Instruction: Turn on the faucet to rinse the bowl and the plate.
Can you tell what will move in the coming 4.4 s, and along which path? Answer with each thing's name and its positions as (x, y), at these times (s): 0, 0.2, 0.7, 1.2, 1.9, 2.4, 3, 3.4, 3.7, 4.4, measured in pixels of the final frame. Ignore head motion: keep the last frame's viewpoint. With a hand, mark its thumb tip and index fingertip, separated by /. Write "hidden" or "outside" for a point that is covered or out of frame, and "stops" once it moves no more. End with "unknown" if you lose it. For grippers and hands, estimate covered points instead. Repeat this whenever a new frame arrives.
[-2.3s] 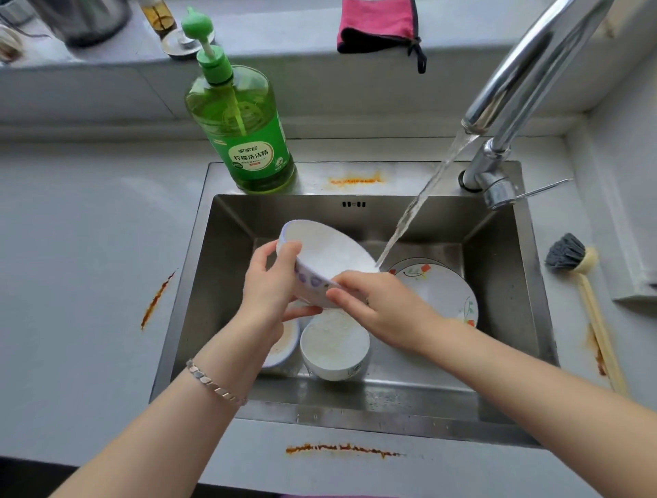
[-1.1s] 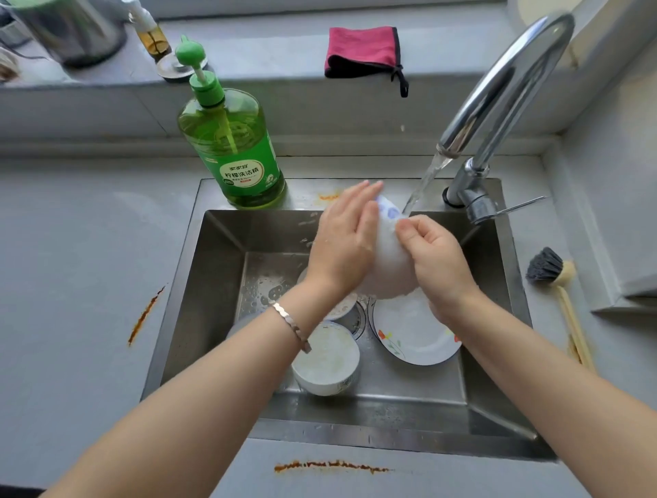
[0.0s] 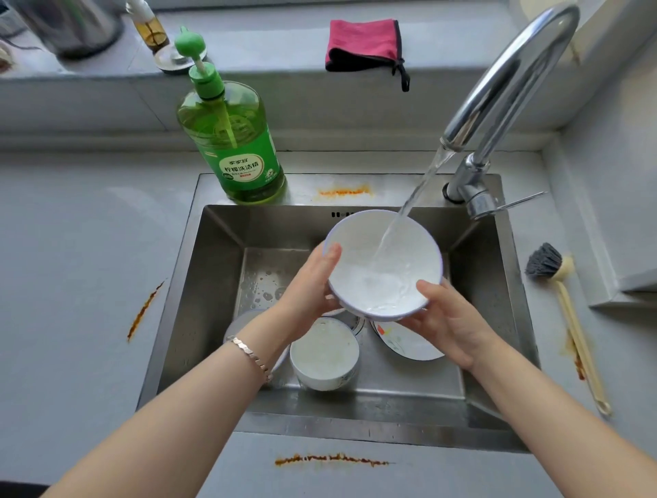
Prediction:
white bowl with blue flowers: (383, 265) (376, 286) (349, 329) (434, 320) (415, 312) (412, 325) stops
white bowl with thin line pattern: (324, 352) (324, 352) (324, 352) (324, 352) (324, 352) (321, 350) (282, 333) (249, 315) (268, 309) (352, 277)
left hand: (338, 244)/(350, 239) (317, 265)/(322, 273) (280, 328)/(284, 335) (311, 338)/(314, 339) (302, 326)/(305, 320) (267, 342)/(273, 337) (264, 335)/(259, 322) (262, 298)/(237, 265) (288, 303)/(269, 260) (336, 266)/(332, 242)
right hand: (410, 295)/(398, 267) (412, 301)/(403, 272) (357, 320)/(364, 267) (456, 315)/(468, 308) (434, 332)/(441, 327) (344, 370)/(349, 365) (315, 355)/(310, 341) (345, 357)/(345, 333) (383, 344)/(376, 343) (349, 289)/(339, 267)

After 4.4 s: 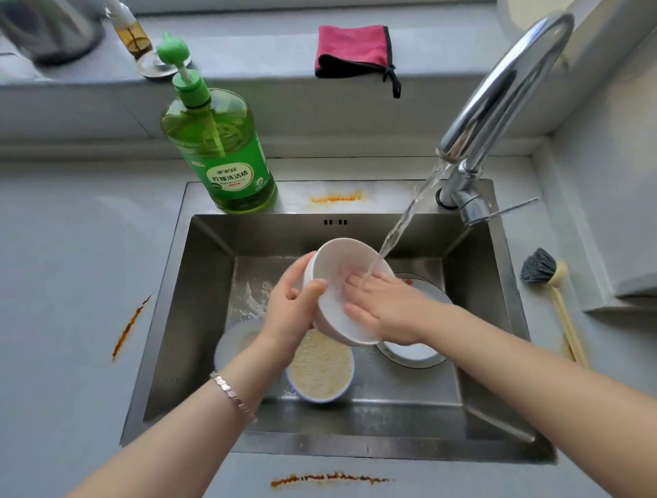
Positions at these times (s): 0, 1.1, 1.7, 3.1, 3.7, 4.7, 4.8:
white bowl with thin line pattern: (347, 291) (350, 275) (385, 277) (372, 268) (385, 301) (432, 323) (429, 318)
left hand: (330, 279)/(325, 254) (332, 250)/(326, 229) (364, 224)/(370, 221) (355, 234)/(350, 250) (316, 278)/(323, 284) (290, 348)/(297, 350) (293, 349)/(300, 350)
right hand: (344, 301)/(333, 278) (353, 265)/(356, 277) (389, 254)/(381, 266) (371, 297)/(385, 311) (430, 306)/(408, 277) (453, 319)/(467, 311) (453, 321)/(462, 318)

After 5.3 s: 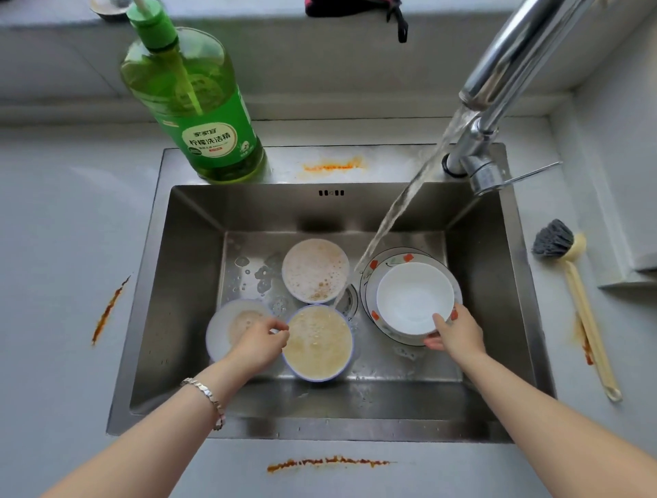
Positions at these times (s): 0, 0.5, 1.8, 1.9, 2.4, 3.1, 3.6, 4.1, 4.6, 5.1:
white bowl with blue flowers: (318, 343) (316, 343) (229, 348) (216, 355) (343, 279) (334, 258) (309, 271) (199, 269) (311, 268) (305, 255)
left hand: (284, 334)/(289, 333) (296, 320)/(306, 312) (211, 314)/(212, 305) (206, 326)/(206, 310) (283, 285)/(304, 263) (285, 254)/(284, 227) (263, 251)/(267, 229) (221, 274)/(189, 221) (281, 236)/(290, 212) (265, 221)/(276, 220)
right hand: (436, 317)/(444, 303) (365, 327)/(370, 320) (402, 331)/(390, 314) (401, 331)/(389, 314) (381, 284)/(370, 255) (309, 312)/(289, 297) (321, 345)/(310, 318) (355, 334)/(342, 311) (366, 344)/(311, 310) (331, 335)/(311, 303)

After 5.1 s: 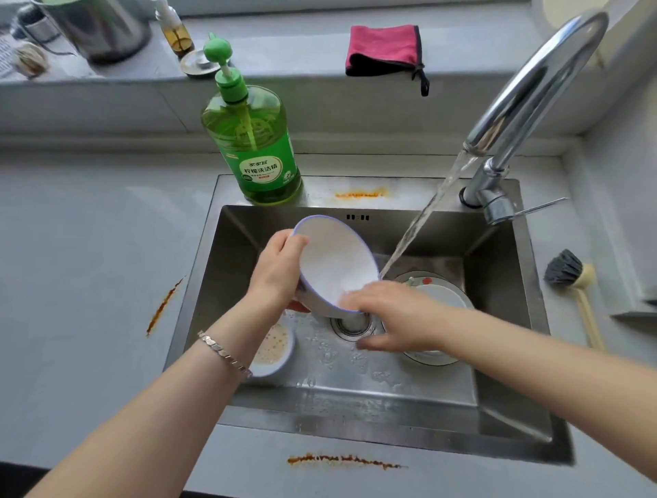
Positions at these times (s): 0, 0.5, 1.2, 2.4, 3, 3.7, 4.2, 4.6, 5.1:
white bowl with blue flowers: (335, 266) (379, 258) (421, 261) (410, 221) (392, 260) (405, 281) (416, 338) (441, 311) (429, 313)
left hand: (304, 235)/(314, 236) (389, 278)/(381, 235) (426, 227)/(427, 203) (380, 167)/(397, 188) (377, 258)/(373, 268) (319, 317)/(319, 312) (318, 344)/(316, 340) (334, 335)/(331, 331) (316, 337)/(318, 327)
right hand: (353, 337)/(336, 309) (393, 242)/(385, 260) (420, 225)/(406, 246) (440, 206)/(433, 227) (412, 276)/(407, 273) (429, 293)/(443, 255) (418, 346)/(422, 296) (475, 324)/(470, 316) (452, 326)/(465, 311)

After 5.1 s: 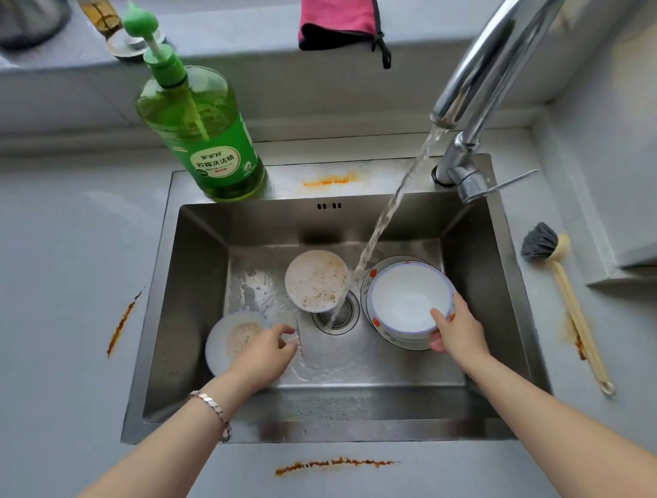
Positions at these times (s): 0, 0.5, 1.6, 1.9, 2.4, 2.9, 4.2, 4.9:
white bowl with blue flowers: (317, 280) (314, 279) (210, 277) (215, 254) (289, 290) (370, 256) (265, 289) (323, 261)
left hand: (295, 338)/(296, 326) (295, 290)/(290, 284) (168, 275)/(177, 239) (170, 271)/(157, 236) (248, 270)/(252, 244) (335, 234)/(337, 220) (260, 249)/(241, 226) (291, 210)/(300, 226)
right hand: (434, 310)/(446, 293) (370, 308)/(369, 305) (264, 260)/(262, 245) (283, 242)/(254, 222) (352, 290)/(342, 304) (351, 266)/(345, 240) (323, 335)/(293, 276) (333, 336)/(331, 305)

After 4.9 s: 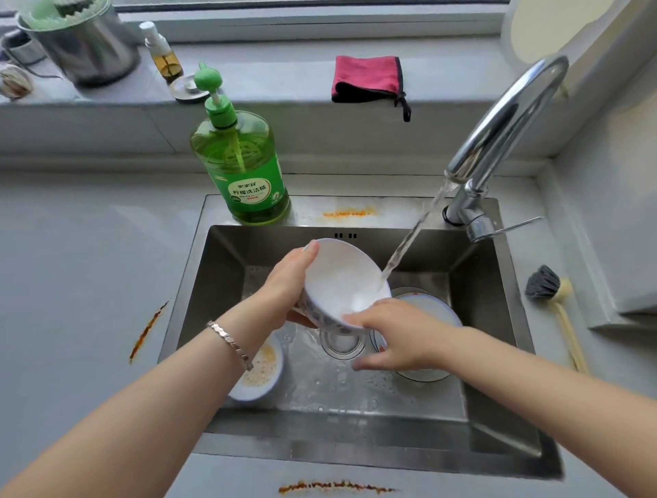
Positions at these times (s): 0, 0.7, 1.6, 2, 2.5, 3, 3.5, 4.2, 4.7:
white bowl with blue flowers: (342, 285) (396, 285) (378, 265) (377, 279) (364, 363) (326, 373) (338, 383) (331, 390) (331, 390)
white bowl with blue flowers: (255, 368) (255, 368) (255, 368) (255, 368) (255, 368) (253, 364) (261, 350) (282, 328) (329, 322)
left hand: (316, 238)/(321, 253) (367, 238)/(369, 227) (357, 235)/(361, 260) (342, 258)/(347, 253) (266, 341)/(265, 329) (248, 333)/(262, 323) (241, 319)/(257, 304) (234, 318)/(232, 306) (269, 321)/(273, 322)
right hand: (346, 356)/(344, 327) (408, 254)/(394, 266) (384, 258)/(395, 286) (401, 288)/(398, 274) (361, 352)/(368, 311) (348, 375)/(349, 352) (354, 386)/(367, 377) (280, 312)/(296, 278) (347, 310)/(351, 289)

